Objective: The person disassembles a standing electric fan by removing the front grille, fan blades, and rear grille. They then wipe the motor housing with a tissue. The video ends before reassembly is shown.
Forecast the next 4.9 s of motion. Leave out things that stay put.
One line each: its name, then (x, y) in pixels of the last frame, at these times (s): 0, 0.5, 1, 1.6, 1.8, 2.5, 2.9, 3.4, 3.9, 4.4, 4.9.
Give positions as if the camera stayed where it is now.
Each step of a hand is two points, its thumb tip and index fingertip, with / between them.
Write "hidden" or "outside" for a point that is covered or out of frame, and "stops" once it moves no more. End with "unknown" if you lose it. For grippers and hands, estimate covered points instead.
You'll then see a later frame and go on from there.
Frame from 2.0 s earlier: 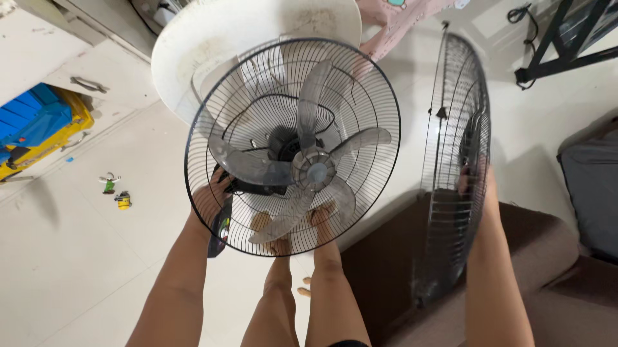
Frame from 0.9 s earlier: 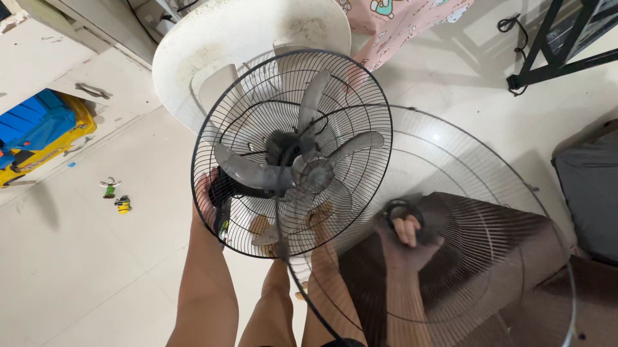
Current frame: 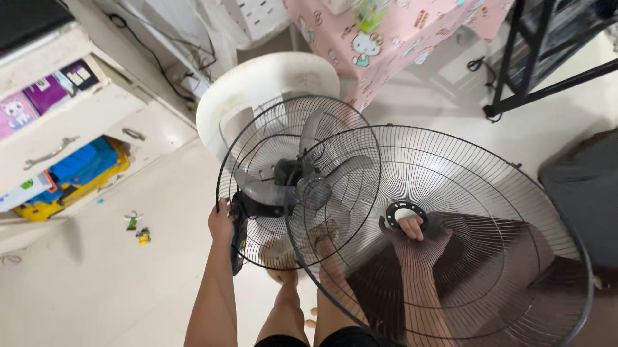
black wire front fan grille: (409, 220) (465, 214) (503, 86) outside outside outside outside stops
black fan body with rear grille: (293, 179) (294, 177) (282, 164) (307, 133) (308, 142) (289, 165) (282, 178) (274, 187) (290, 190) (288, 150) (275, 134)
translucent gray fan blades: (313, 191) (307, 185) (282, 196) (303, 190) (305, 195) (292, 207) (293, 212) (287, 209) (300, 207) (298, 162) (282, 149)
round gray blade cap: (319, 194) (312, 188) (285, 200) (306, 194) (307, 199) (294, 210) (295, 215) (290, 213) (302, 213) (299, 166) (283, 153)
left hand: (221, 197)/(229, 197) (223, 186)/(227, 200) (227, 162)/(221, 184) (213, 162)/(206, 194) (210, 174)/(204, 206) (199, 201)/(182, 228) (199, 212)/(187, 235) (187, 228)/(193, 231) (175, 263)/(189, 256) (208, 229)/(222, 219) (209, 228)/(222, 220)
right hand: (452, 226)/(419, 221) (511, 225)/(478, 217) (534, 111)/(508, 94) outside outside (471, 0)/(457, 6) (419, 74)/(410, 81) (359, 152)/(352, 162) (415, 81)/(409, 90) (369, 5)/(375, 9) (327, 3)/(335, 4)

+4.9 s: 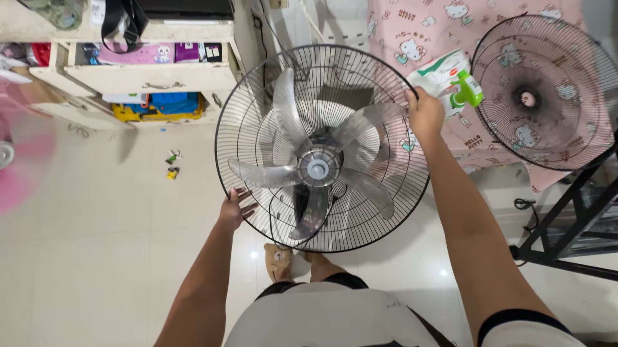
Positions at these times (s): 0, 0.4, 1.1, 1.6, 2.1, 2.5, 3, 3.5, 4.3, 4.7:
black fan body with rear grille: (321, 152) (312, 158) (313, 163) (309, 158) stops
translucent gray fan blades: (319, 167) (312, 167) (312, 172) (303, 159) (303, 165) (307, 170) (308, 164) stops
round gray blade cap: (318, 170) (312, 171) (313, 175) (303, 162) (306, 165) (305, 171) (306, 165) (310, 164) stops
left hand: (233, 189)/(245, 191) (226, 194)/(237, 196) (226, 192)/(237, 196) (262, 191)/(261, 163) (272, 175)/(278, 160) (307, 209)/(288, 189) (300, 212)/(289, 191) (274, 161)/(286, 150) (317, 174)/(304, 169) (312, 178)/(299, 168)
right hand: (406, 93)/(412, 96) (386, 94)/(392, 94) (347, 134)/(359, 130) (295, 165)/(310, 163) (299, 175)/(308, 164) (297, 172)/(315, 171) (299, 170)/(314, 168) (309, 178)/(314, 165) (347, 170)/(352, 143) (323, 204)/(332, 194)

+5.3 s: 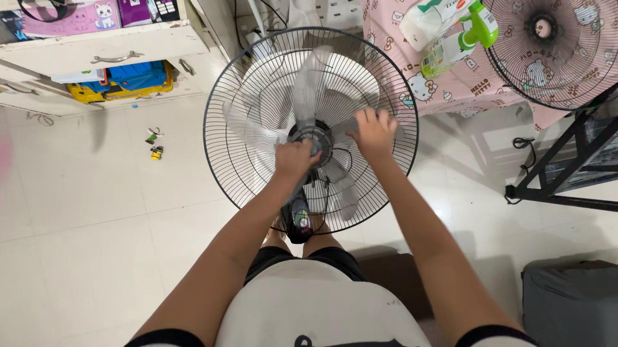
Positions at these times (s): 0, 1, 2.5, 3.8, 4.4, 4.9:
left hand: (320, 156)/(304, 152) (320, 158)/(304, 157) (275, 173)/(274, 149) (318, 214)/(301, 195) (289, 186)/(281, 160) (322, 164)/(309, 152)
right hand: (348, 135)/(357, 118) (312, 201)/(316, 201) (305, 161)/(311, 146) (305, 157)/(322, 156) (310, 154)/(326, 162) (326, 142)/(334, 150)

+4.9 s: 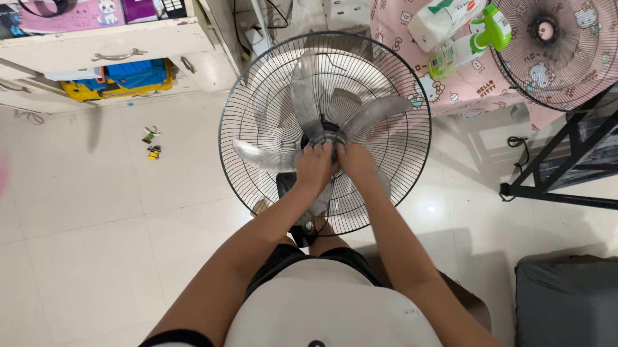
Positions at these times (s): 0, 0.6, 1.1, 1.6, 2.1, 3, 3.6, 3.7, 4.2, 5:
black fan body with rear grille: (324, 137) (324, 137) (324, 137) (324, 137) (324, 137) (324, 137) (324, 137) (324, 137) (323, 154) (318, 153)
translucent gray fan blades: (326, 147) (328, 144) (329, 147) (330, 148) (324, 149) (326, 149) (325, 154) (322, 155) (328, 163) (322, 152)
round gray blade cap: (327, 151) (328, 151) (329, 152) (327, 152) (326, 153) (324, 152) (322, 157) (320, 158) (289, 160) (244, 165)
left hand: (336, 163)/(323, 151) (335, 164)/(322, 152) (337, 163)/(325, 155) (335, 164)/(327, 152) (332, 165)/(322, 154) (331, 165)/(319, 152) (331, 164)/(318, 153) (330, 163)/(317, 153) (346, 159)/(337, 149) (248, 163)/(245, 167)
right hand: (339, 141)/(346, 149) (314, 126)/(315, 102) (366, 199)/(344, 206) (419, 160)/(406, 153) (379, 150)/(373, 149) (386, 111)/(364, 102) (356, 154)/(355, 138) (366, 175)/(376, 164) (363, 221)/(353, 217) (371, 217)/(357, 217)

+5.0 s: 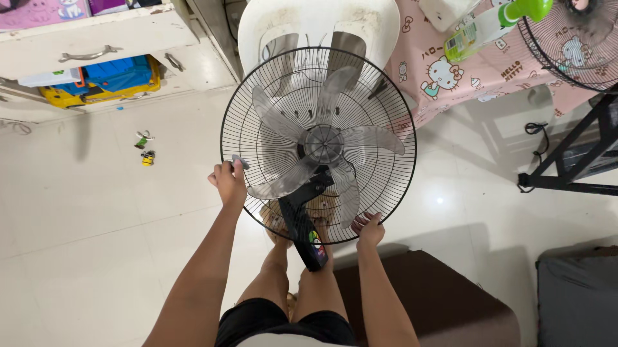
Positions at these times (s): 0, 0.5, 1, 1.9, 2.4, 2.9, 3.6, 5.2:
black fan body with rear grille: (320, 146) (326, 141) (337, 140) (323, 146) (318, 156) (313, 144) (314, 147) (331, 145)
translucent gray fan blades: (323, 145) (330, 138) (341, 139) (325, 144) (319, 156) (315, 144) (323, 144) (480, 129)
round gray blade cap: (238, 163) (342, 186) (369, 176) (462, 61) (444, 74) stops
green spray bottle: (486, 27) (486, 27) (486, 27) (486, 27) outside outside stops
white and green tissue pack: (446, 12) (446, 12) (446, 12) (446, 12) outside outside stops
left hand: (241, 161)/(239, 166) (339, 178)/(345, 187) (362, 169)/(380, 178) (269, 209)/(280, 212) (268, 205)/(283, 206) (259, 218)/(277, 214) (258, 210)/(278, 208) (269, 200)/(288, 203)
right hand: (381, 213)/(365, 214) (380, 204)/(397, 209) (365, 184)/(372, 160) (454, 55)/(505, 47) outside (405, 83)/(408, 83) (324, 142)/(326, 147) (490, 146)/(474, 139)

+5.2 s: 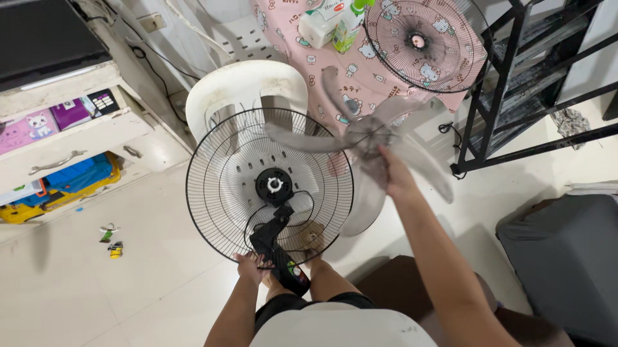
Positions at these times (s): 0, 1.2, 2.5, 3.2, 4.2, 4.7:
black fan body with rear grille: (273, 186) (253, 202) (259, 192) (261, 190) (258, 194) (264, 196)
translucent gray fan blades: (369, 138) (398, 55) hidden hidden hidden hidden
left hand: (233, 252)/(253, 250) (223, 282)/(241, 278) (236, 269)/(253, 265) (235, 269)/(251, 267) (229, 271)/(247, 272) (234, 273)/(252, 272)
right hand: (381, 147)/(370, 146) (402, 62)/(418, 55) (256, 199)/(254, 186) (258, 199)/(261, 179) (258, 202)/(264, 190) (246, 170)/(248, 167)

